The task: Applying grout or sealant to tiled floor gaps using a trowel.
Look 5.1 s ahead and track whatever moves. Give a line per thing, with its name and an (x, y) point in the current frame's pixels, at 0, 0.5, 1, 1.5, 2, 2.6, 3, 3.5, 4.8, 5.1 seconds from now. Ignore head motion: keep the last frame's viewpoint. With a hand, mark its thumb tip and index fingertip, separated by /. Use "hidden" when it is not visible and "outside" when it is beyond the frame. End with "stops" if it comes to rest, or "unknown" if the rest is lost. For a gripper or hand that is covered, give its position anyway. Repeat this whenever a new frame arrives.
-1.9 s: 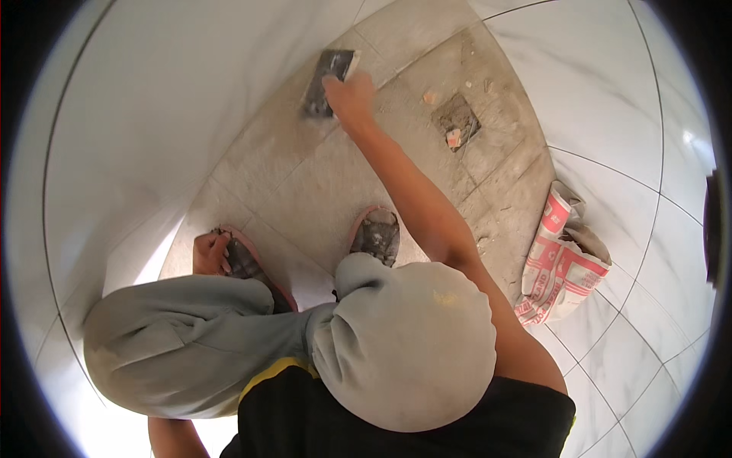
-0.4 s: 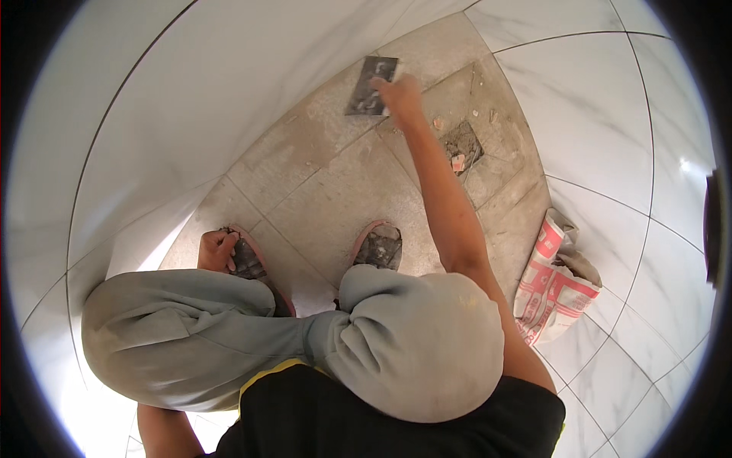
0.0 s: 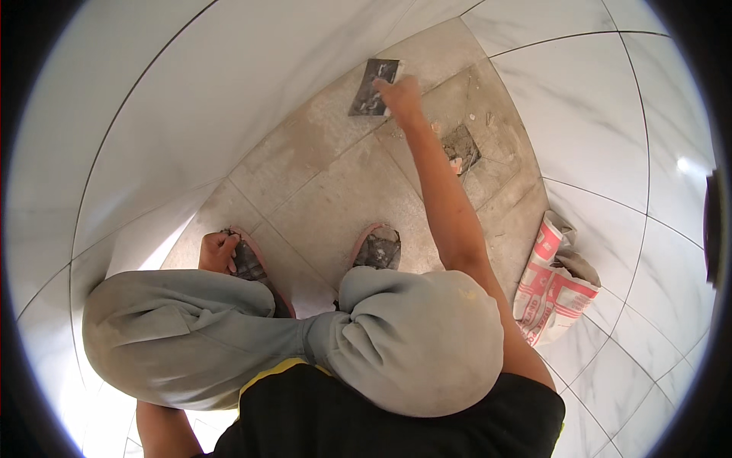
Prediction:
black rectangular scraper with white grip: (374, 87) (376, 95) (373, 88) (331, 119) (339, 126) (344, 104) (378, 90) (395, 78) (319, 134) (292, 117)
left hand: (236, 237)/(232, 257) (234, 239)/(231, 258) (237, 236)/(233, 255) (236, 240)/(234, 258) (232, 239)/(230, 256) (234, 235)/(232, 252) (234, 235)/(232, 251) (231, 292)/(230, 297) (270, 303)/(263, 305) (267, 295)/(260, 300)
right hand: (364, 87)/(382, 99) (370, 89)/(383, 98) (359, 88)/(376, 102) (329, 107)/(351, 118) (333, 113)/(361, 116) (339, 104)/(364, 104) (374, 86)/(392, 94) (395, 77)/(400, 87) (348, 140)/(334, 128) (314, 121)/(300, 114)

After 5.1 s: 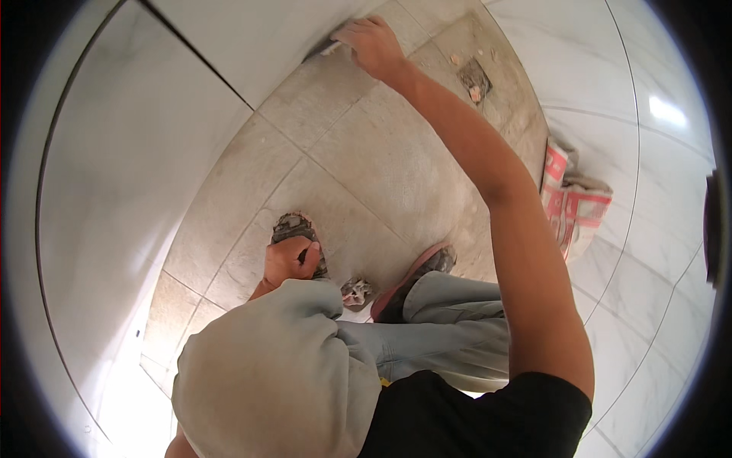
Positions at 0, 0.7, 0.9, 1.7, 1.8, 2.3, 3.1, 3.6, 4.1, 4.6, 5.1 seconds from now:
black rectangular scraper with white grip: (328, 45) (358, 89) (302, 71) (314, 136) (256, 146) (255, 142) (365, 41) (432, 167) (343, 78) (387, 82) (339, 67)
right hand: (353, 47)/(337, 42) (386, 91)/(364, 85) (325, 68)/(306, 64) (336, 135)/(323, 132) (276, 145)/(267, 143) (262, 163)/(261, 162) (361, 49)/(362, 47) (444, 171)/(435, 170) (358, 79)/(351, 73) (384, 74)/(392, 89) (348, 60)/(348, 73)

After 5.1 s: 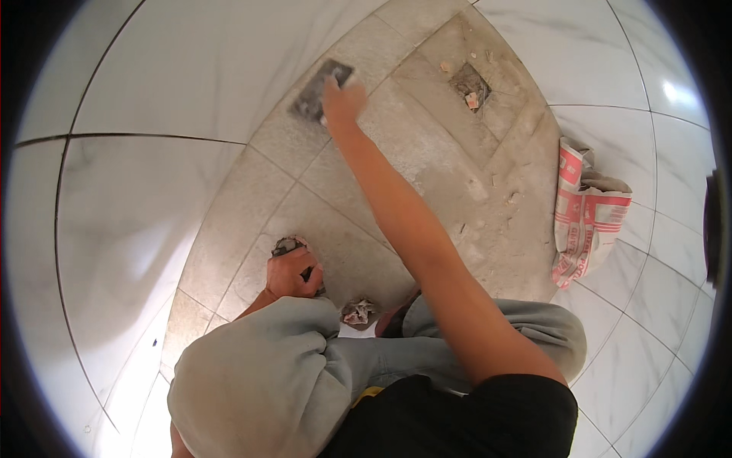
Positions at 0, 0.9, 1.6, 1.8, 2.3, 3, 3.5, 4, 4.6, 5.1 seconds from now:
black rectangular scraper with white grip: (320, 92) (320, 82) (327, 68) (338, 55) (323, 82) (283, 144) (272, 146) (284, 129) (287, 128) (287, 138)
right hand: (328, 83)/(331, 96) (326, 68)/(330, 79) (341, 58)/(346, 69) (349, 49)/(355, 60) (331, 71)/(342, 82) (285, 123)/(292, 137) (276, 130)/(282, 142) (293, 115)/(295, 129) (298, 109)/(306, 123) (298, 117)/(311, 130)

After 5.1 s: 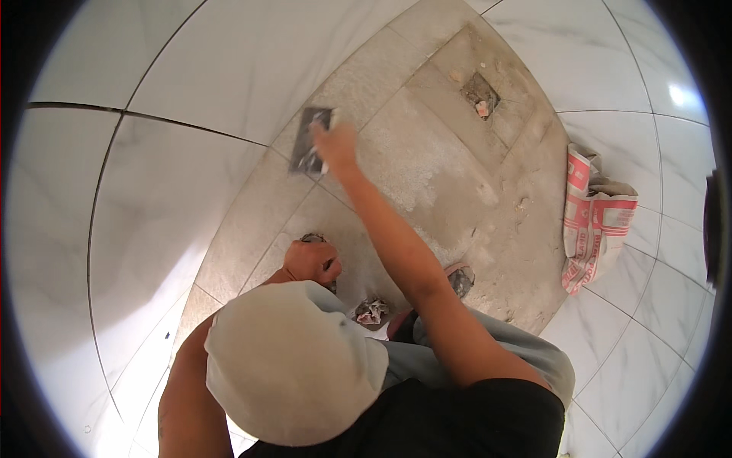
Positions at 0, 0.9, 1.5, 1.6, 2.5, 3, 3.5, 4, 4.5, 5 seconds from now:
black rectangular scraper with white grip: (312, 141) (348, 95) (306, 147) (318, 139) (315, 104) (303, 137) (387, 44) (356, 83) (371, 72) (332, 115)
right hand: (323, 121)/(335, 134) (339, 92)/(351, 102) (308, 124)/(327, 130) (318, 120)/(333, 130) (324, 101)/(328, 109) (312, 115)/(323, 124) (399, 30)/(412, 35) (356, 69)/(373, 79) (366, 59)/(383, 62) (332, 91)/(348, 93)

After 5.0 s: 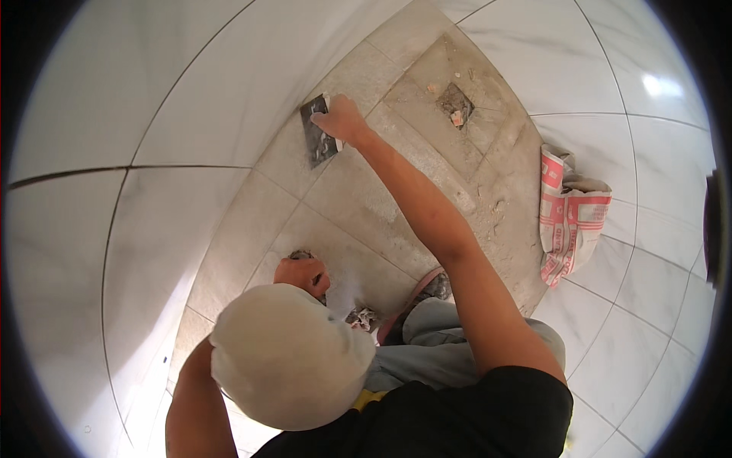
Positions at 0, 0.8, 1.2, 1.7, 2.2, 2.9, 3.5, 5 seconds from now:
black rectangular scraper with white grip: (319, 131) (337, 80) (325, 94) (302, 116) (273, 163) (314, 167) (263, 154) (279, 160)
left hand: (324, 277)/(315, 278) (327, 275)/(318, 275) (328, 276)/(318, 276) (326, 275)/(319, 276) (327, 276)/(318, 277) (302, 239)/(306, 241) (252, 192)/(257, 197) (259, 179)/(275, 174)
right hand: (319, 106)/(335, 108) (345, 77)/(349, 79) (347, 78)/(348, 85) (317, 106)/(327, 112) (295, 131)/(301, 145) (313, 161)/(312, 176) (252, 173)/(262, 174) (265, 176)/(270, 184)

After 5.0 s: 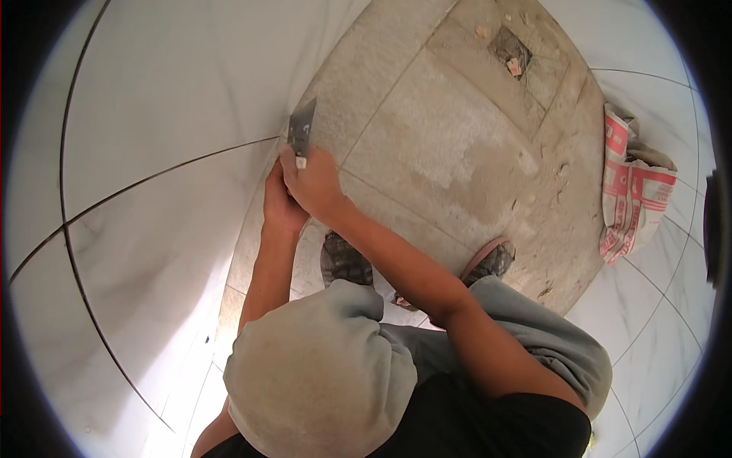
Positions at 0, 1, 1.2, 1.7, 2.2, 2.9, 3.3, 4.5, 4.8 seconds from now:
black rectangular scraper with white grip: (302, 131) (318, 100) (333, 92) (302, 110) (322, 100) (434, 39) (415, 1) outside (399, 25)
left hand: (284, 153)/(301, 145) (295, 122)/(309, 113) (304, 119)/(319, 112) (290, 117)/(305, 103) (300, 106)/(314, 96) (353, 189)/(361, 190) (365, 240)/(365, 236) stops
right hand: (288, 150)/(296, 158) (304, 117)/(307, 121) (315, 118)/(317, 126) (299, 107)/(309, 97) (312, 96)/(321, 86) (427, 35)/(430, 39) outside/(428, 2) outside (422, 18)/(400, 12)

